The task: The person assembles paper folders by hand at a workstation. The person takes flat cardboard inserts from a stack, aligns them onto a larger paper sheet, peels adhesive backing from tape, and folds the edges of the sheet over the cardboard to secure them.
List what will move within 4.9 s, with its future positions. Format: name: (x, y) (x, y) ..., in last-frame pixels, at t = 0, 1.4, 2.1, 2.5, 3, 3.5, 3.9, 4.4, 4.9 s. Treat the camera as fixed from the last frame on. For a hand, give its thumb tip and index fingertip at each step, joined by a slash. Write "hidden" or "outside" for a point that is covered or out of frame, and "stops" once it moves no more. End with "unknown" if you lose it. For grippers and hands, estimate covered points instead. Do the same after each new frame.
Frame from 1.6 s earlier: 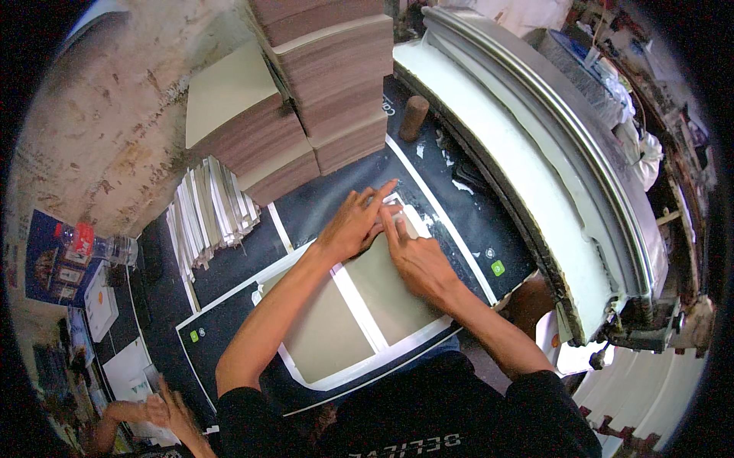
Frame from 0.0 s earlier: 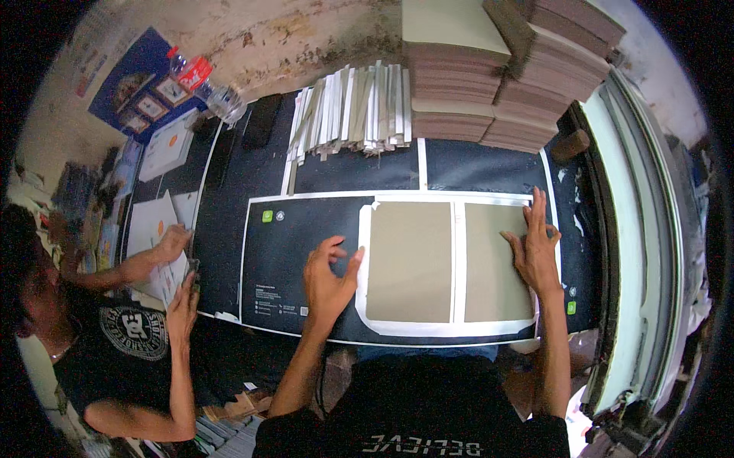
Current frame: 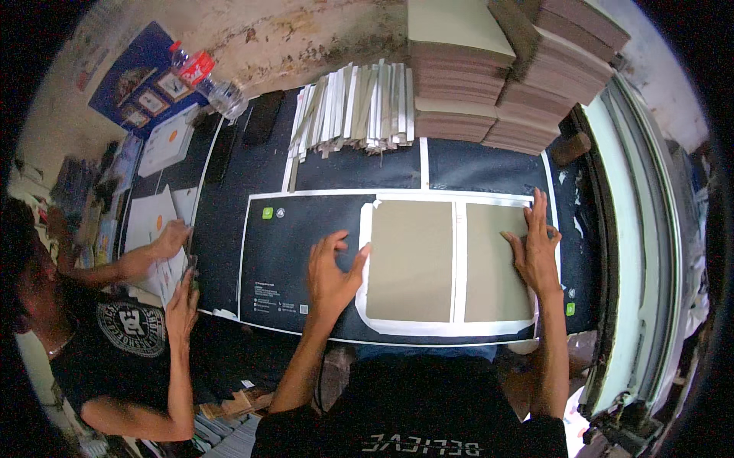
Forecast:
white folder sheet with two cardboard panels: (458, 262) (458, 262) (458, 262) (455, 263) (387, 252) (300, 260) (283, 262) stops
left hand: (367, 252)/(345, 234) (386, 234)/(347, 194) (394, 247)/(351, 226) (380, 241)/(360, 236) (307, 240)/(288, 219) (241, 238)/(224, 221) (263, 223)/(253, 214) (556, 256)/(555, 253) (555, 250)/(545, 249)
right hand: (512, 234)/(537, 192) (399, 231)/(381, 178) (561, 246)/(570, 227) (565, 251)/(564, 254) (570, 252)/(572, 246) (572, 251)/(579, 244) (576, 251)/(582, 242) (574, 250)/(574, 248) (569, 243)/(574, 238)

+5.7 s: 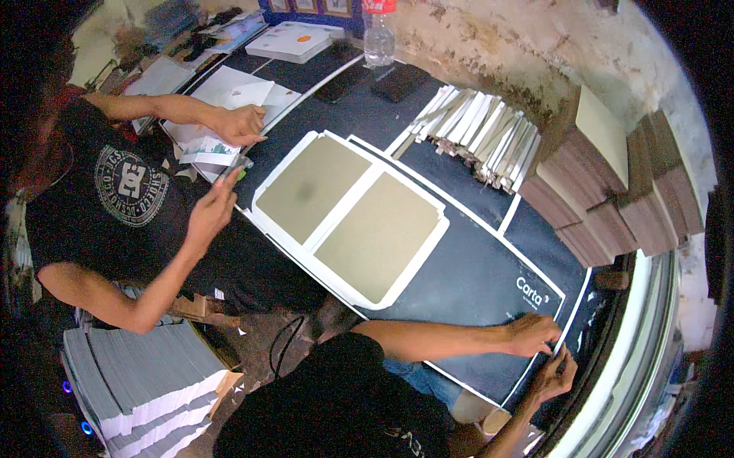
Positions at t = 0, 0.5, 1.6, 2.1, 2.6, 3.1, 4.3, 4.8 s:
left hand: (548, 354)/(546, 341) (552, 351)/(548, 339) (551, 353)/(546, 340) (558, 317)/(553, 315) (551, 305)/(555, 301) (550, 306)/(559, 299) (387, 103)/(376, 66) (386, 102)/(382, 66)
right hand: (564, 351)/(567, 348) (561, 347)/(567, 343) (565, 348)/(559, 363) (564, 337)/(575, 328) (550, 310)/(549, 296) (571, 318)/(575, 320) (551, 292)/(552, 296) (568, 294)/(560, 299)

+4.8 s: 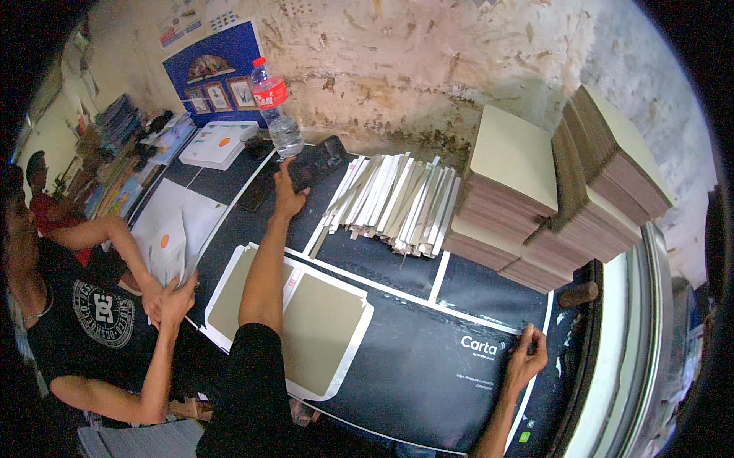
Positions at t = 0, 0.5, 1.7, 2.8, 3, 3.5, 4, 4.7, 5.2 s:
left hand: (306, 190)/(291, 157) (305, 190)/(289, 156) (313, 186)/(301, 152) (312, 179)/(288, 153) (319, 160)/(283, 134) (478, 307)/(471, 284) (475, 308)/(471, 290) (488, 375)/(505, 350) (480, 305)/(491, 289)
right hand: (530, 326)/(525, 333) (529, 329)/(529, 344) (523, 331)/(526, 329) (518, 331)/(520, 331) (512, 323)/(531, 311) (496, 346)/(529, 325) (446, 404)/(477, 374) (527, 366)/(543, 347) (419, 390)/(432, 369)

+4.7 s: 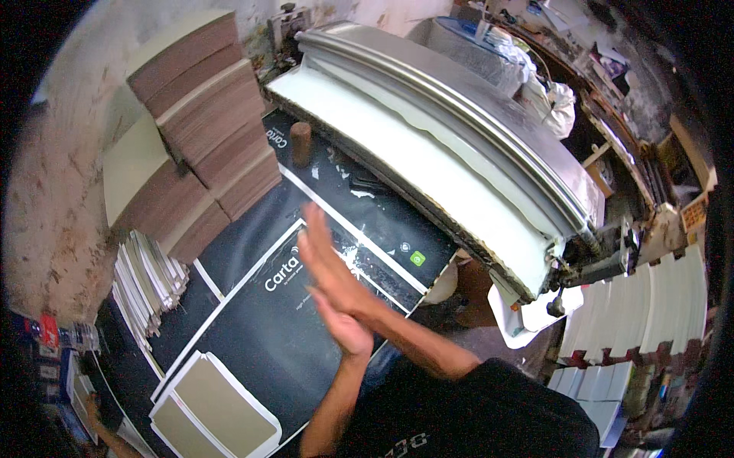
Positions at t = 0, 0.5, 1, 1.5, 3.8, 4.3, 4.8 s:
white printed sheet with Shell logo: (532, 315) (532, 315) (532, 315) (533, 307) hidden (259, 339) (274, 329)
left hand: (298, 288)/(294, 254) (245, 257)/(244, 236) (258, 254)/(274, 251) (259, 255)/(270, 247) (337, 246)/(338, 254) (255, 358)/(253, 351) (275, 358)/(276, 348)
right hand: (307, 245)/(318, 210) (293, 352)/(284, 329) (486, 309)/(489, 317) (511, 298)/(523, 291) (604, 240)/(637, 184) (323, 391)/(301, 381) (361, 364)/(348, 352)

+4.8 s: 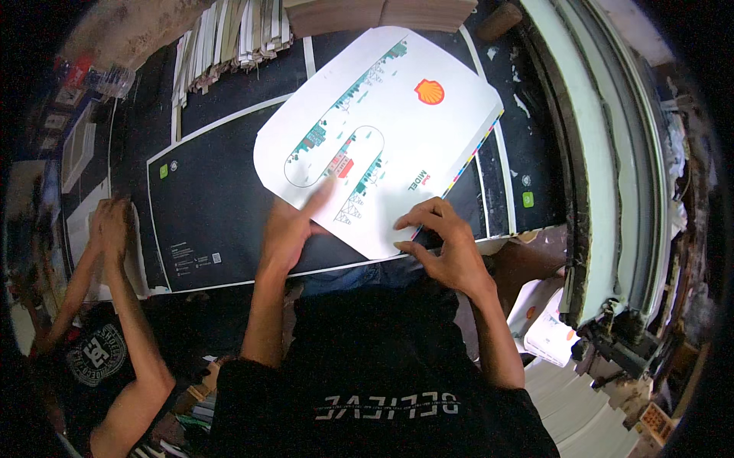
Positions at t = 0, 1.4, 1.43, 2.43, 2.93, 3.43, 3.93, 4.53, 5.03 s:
white printed sheet with Shell logo: (376, 140) (382, 123) (382, 122) (661, 151) (660, 153) (661, 160) (653, 159) (656, 146) (645, 117)
left hand: (329, 180)/(328, 173) (380, 257)/(372, 241) (380, 257)/(372, 241) (558, 113)/(550, 93) (578, 118)/(578, 105) (609, 142)/(629, 127) (621, 163)/(642, 154) (628, 149)/(648, 151) unknown

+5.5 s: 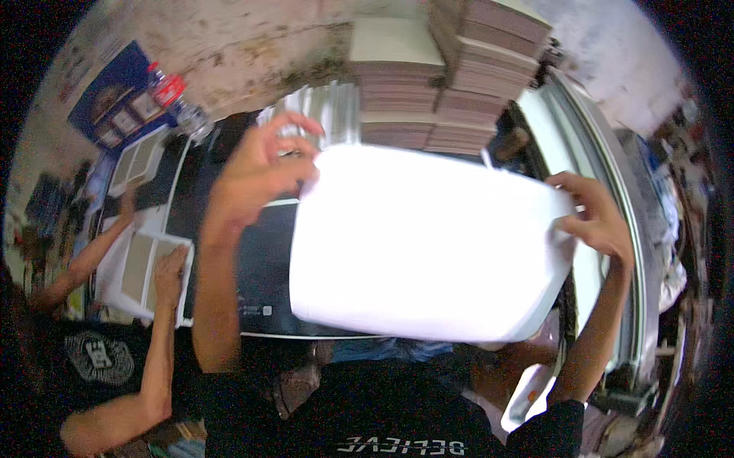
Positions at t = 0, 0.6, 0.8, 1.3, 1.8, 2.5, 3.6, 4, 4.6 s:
white printed sheet with Shell logo: (427, 243) (407, 266) stops
left hand: (319, 174)/(325, 133) (327, 253)/(325, 217) (323, 254)/(325, 224) (334, 270)/(329, 240) (489, 412)/(533, 399) (309, 266)/(272, 221) (317, 260)/(281, 220) (353, 251)/(321, 203) (362, 39)/(357, 49)
right hand: (563, 229)/(555, 191) (471, 211)/(472, 194) (473, 207)/(474, 181) (413, 228)/(414, 219) (426, 68)/(414, 42) (414, 71)/(404, 48) (410, 51)/(393, 19) (405, 73)/(393, 27) (423, 44)/(448, 50)

